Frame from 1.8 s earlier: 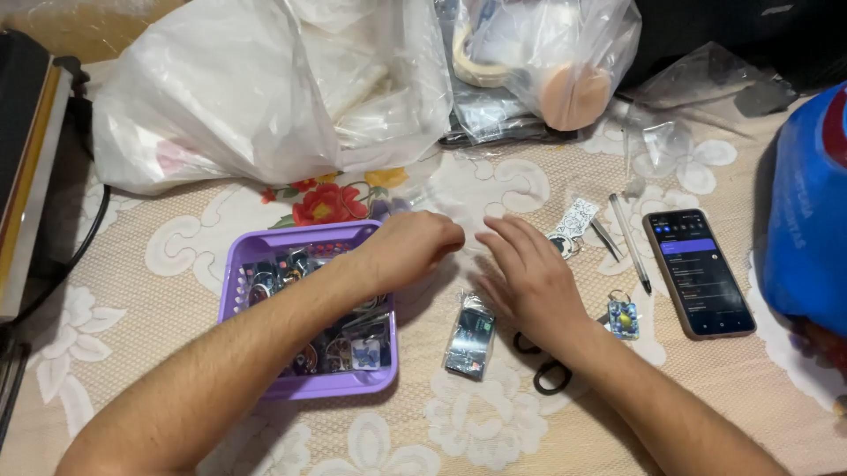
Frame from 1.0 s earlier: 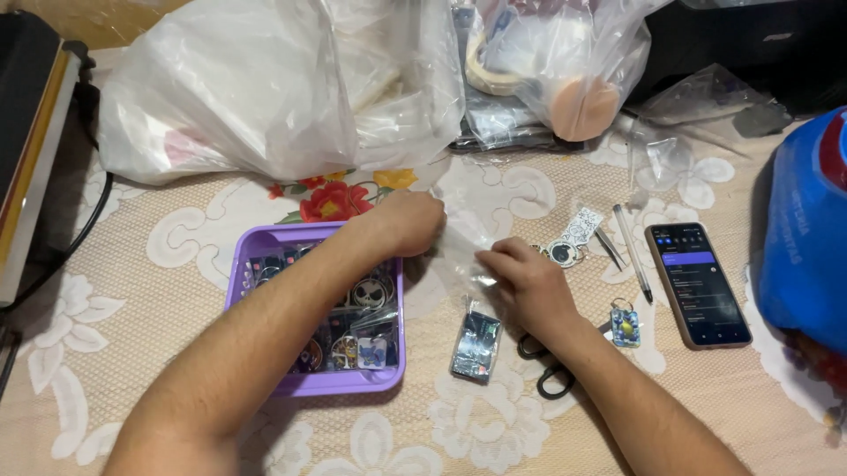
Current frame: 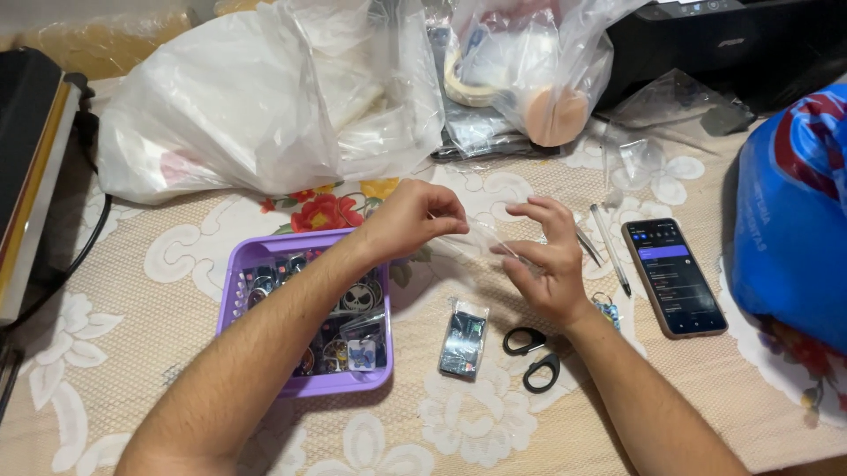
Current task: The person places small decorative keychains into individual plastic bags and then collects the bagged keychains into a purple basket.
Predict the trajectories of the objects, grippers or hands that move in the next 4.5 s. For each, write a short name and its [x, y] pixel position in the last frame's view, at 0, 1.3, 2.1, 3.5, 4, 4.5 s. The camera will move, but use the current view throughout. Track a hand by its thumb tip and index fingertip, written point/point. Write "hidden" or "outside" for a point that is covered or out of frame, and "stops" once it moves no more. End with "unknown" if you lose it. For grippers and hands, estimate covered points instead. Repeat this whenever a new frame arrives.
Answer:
stack of clear plastic bags: [479, 245] [507, 244] [499, 235] [492, 244] [444, 248] [444, 248]
left hand: [466, 228]/[466, 223] [496, 240]/[494, 234] [459, 241]/[476, 236] [454, 235]/[466, 237] [420, 235]/[450, 232] [433, 282]/[435, 268]
right hand: [502, 254]/[495, 246] [494, 247]/[496, 236] [486, 244]/[497, 223] [490, 247]/[495, 240] [479, 274]/[477, 272] [454, 302]/[454, 300]

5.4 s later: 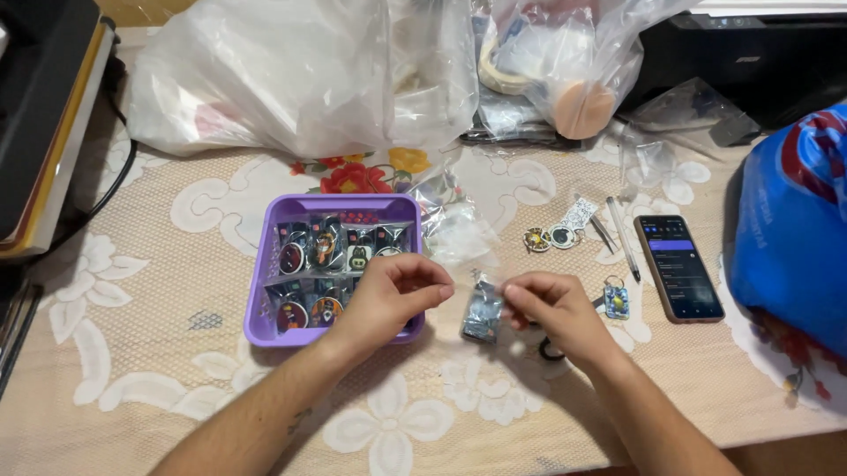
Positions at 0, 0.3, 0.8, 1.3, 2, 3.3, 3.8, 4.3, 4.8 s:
black printed backing card: hidden hidden hidden hidden hidden [506, 321] [611, 222] [625, 78] [654, 74]
small clear plastic bag: [447, 301] [439, 322] [440, 375] hidden hidden hidden [507, 251] [505, 225] [515, 223]
left hand: [449, 293]/[451, 278] [445, 299]/[445, 299] [424, 347]/[450, 353] [465, 355]/[458, 350] [475, 316]/[497, 312] [466, 317]/[488, 305] [507, 243]/[533, 211] [471, 206]/[454, 144] [483, 201]/[498, 185]
right hand: [509, 291]/[499, 294] [480, 345]/[486, 331] [488, 349]/[487, 339] [502, 343]/[493, 328] [512, 337]/[509, 337] [516, 338]/[500, 332] [605, 275]/[638, 231] [532, 243]/[645, 113] [538, 238]/[665, 125]

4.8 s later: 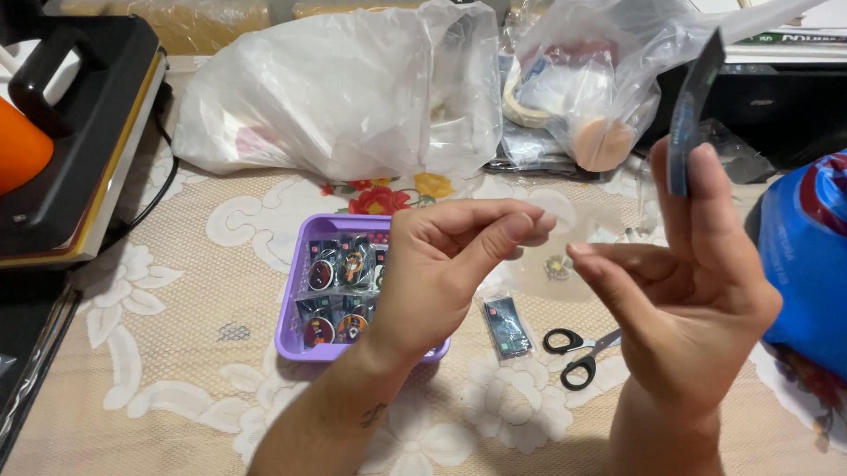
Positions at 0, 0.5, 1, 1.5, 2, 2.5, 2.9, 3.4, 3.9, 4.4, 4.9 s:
black printed backing card: [692, 114] [755, 251] [660, 284] [615, 292] [555, 290] [501, 290] [517, 327] [529, 313] [538, 308] [551, 299] [541, 317]
round yellow and black keychain: [557, 267] [557, 267] [557, 267] [557, 267] [557, 267] [557, 267] [557, 267] [561, 274] [565, 282] [571, 253] [582, 240]
small clear plastic bag: [556, 245] [585, 255] [579, 266] [589, 285] [544, 284] [502, 284] [521, 319] [531, 308] [540, 303] [551, 293] [542, 308]
left hand: [528, 223]/[541, 209] [555, 276]/[543, 261] [559, 290]/[549, 274] [571, 302]/[580, 282] [537, 260]/[541, 247] [499, 235]/[501, 204] [539, 265]/[528, 264] [540, 268]/[536, 272] [549, 270]/[541, 275] [549, 254]/[542, 253] [542, 263]/[530, 267]
right hand: [576, 260]/[703, 160] [729, 269]/[792, 277] [688, 298]/[747, 346] [648, 329]/[670, 301] [521, 270]/[526, 256] [690, 263]/[696, 260] [580, 288]/[566, 265] [550, 275]/[560, 277] [559, 260]/[569, 279] [573, 254]/[581, 236] [583, 256]/[630, 229]

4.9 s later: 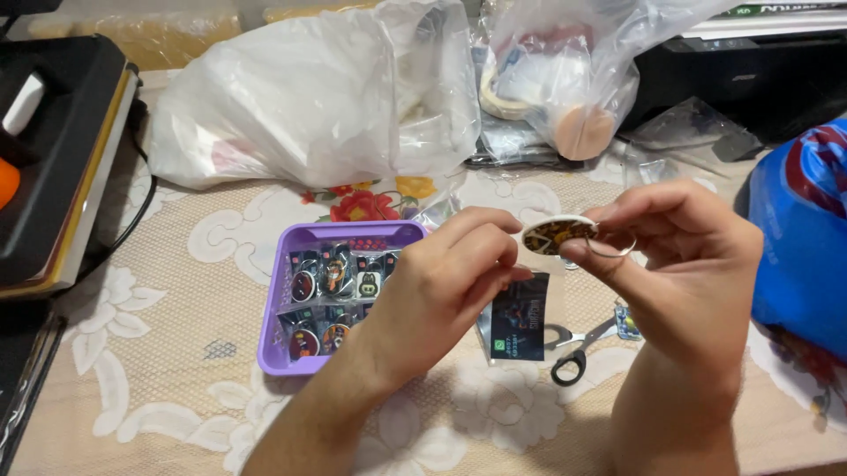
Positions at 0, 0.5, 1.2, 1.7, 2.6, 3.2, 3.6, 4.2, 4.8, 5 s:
black printed backing card: [519, 316] [513, 310] hidden hidden hidden [516, 291] [514, 291] [492, 311] [506, 307] [508, 309]
round yellow and black keychain: [559, 234] [541, 251] [565, 257] [586, 282] [559, 263] [566, 255] [581, 246] [544, 263] [561, 259] [558, 266]
small clear plastic bag: [519, 307] [513, 302] [528, 289] [540, 278] [529, 283] [521, 286] [524, 283] [497, 305] [511, 300] [512, 303]
left hand: [517, 261]/[505, 266] [525, 272]/[498, 245] [536, 281]/[521, 267] [538, 281]/[515, 268] [517, 278]/[527, 285] [519, 266]/[525, 253] [526, 272]/[525, 272] [529, 270]/[515, 265] [517, 276]/[525, 228] [517, 276]/[524, 229]
right hand: [561, 251]/[607, 220] [558, 261]/[588, 230] [580, 260]/[616, 248] [615, 295]/[655, 272] [581, 266]/[610, 253] [579, 259]/[625, 237] [601, 247]/[648, 231] [549, 272]/[573, 257] [586, 256]/[611, 232] [576, 267]/[604, 240]

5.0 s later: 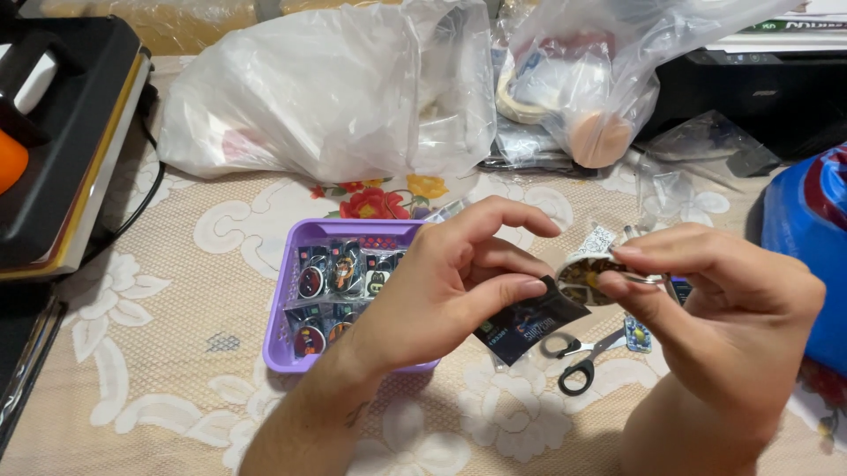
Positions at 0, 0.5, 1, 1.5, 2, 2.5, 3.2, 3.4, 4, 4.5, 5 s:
black printed backing card: [529, 320] [542, 336] [540, 316] [571, 286] [553, 274] [510, 247] [491, 269] [438, 284] [369, 271] [364, 280] [364, 280]
round yellow and black keychain: [590, 279] [576, 282] [571, 275] [567, 299] [549, 290] [507, 264] [486, 283] [434, 293] [365, 281] [361, 291] [361, 291]
small clear plastic bag: [535, 313] [544, 328] [552, 303] [573, 288] [557, 274] [510, 247] [491, 269] [438, 284] [369, 271] [364, 280] [364, 280]
left hand: [540, 286]/[550, 238] [563, 302]/[570, 246] [554, 280]/[576, 239] [560, 288]/[561, 227] [555, 274]/[549, 234] [484, 206]/[489, 175] [491, 226]/[487, 159] [447, 256]/[460, 195] [201, 209]/[189, 165] [285, 209]/[252, 158] [491, 303]/[498, 286]
right hand: [599, 279]/[629, 253] [567, 291]/[582, 264] [603, 278]/[621, 255] [617, 267]/[651, 247] [608, 242]/[655, 229] [546, 254]/[545, 244] [527, 251]/[540, 222] [477, 267]/[480, 265] [374, 255]/[378, 256] [521, 213]/[522, 199] [524, 318]/[522, 312]

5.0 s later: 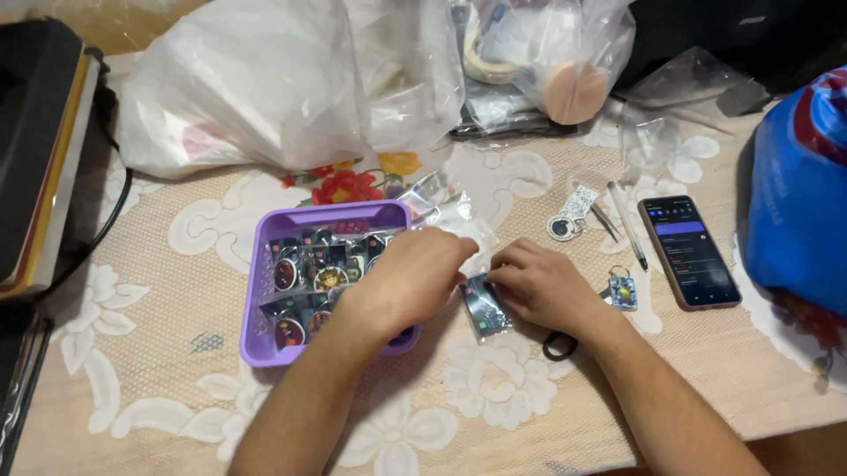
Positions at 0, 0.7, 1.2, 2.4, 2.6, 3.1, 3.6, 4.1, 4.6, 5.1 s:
stack of clear plastic bags: [457, 222] [466, 235] [472, 232] [488, 251] stops
small clear plastic bag: hidden hidden hidden [506, 221] [506, 232] [493, 221] [485, 216] [480, 244] [487, 261] [482, 283]
left hand: [456, 277]/[463, 259] [424, 273]/[473, 224] [452, 246]/[469, 221] [451, 208]/[488, 201] [498, 257]/[507, 226] [489, 225]/[489, 194] [470, 202]/[475, 189] [478, 233]/[474, 220] [487, 248]/[488, 236] [480, 271]/[491, 261]
right hand: [496, 288]/[492, 283] [489, 266]/[481, 251] [483, 257]/[485, 239] [537, 219]/[531, 214] [538, 214]/[536, 217] [473, 279]/[474, 275] [518, 268]/[518, 257] [494, 333]/[497, 321] [499, 323]/[490, 316] [490, 316]/[486, 306]

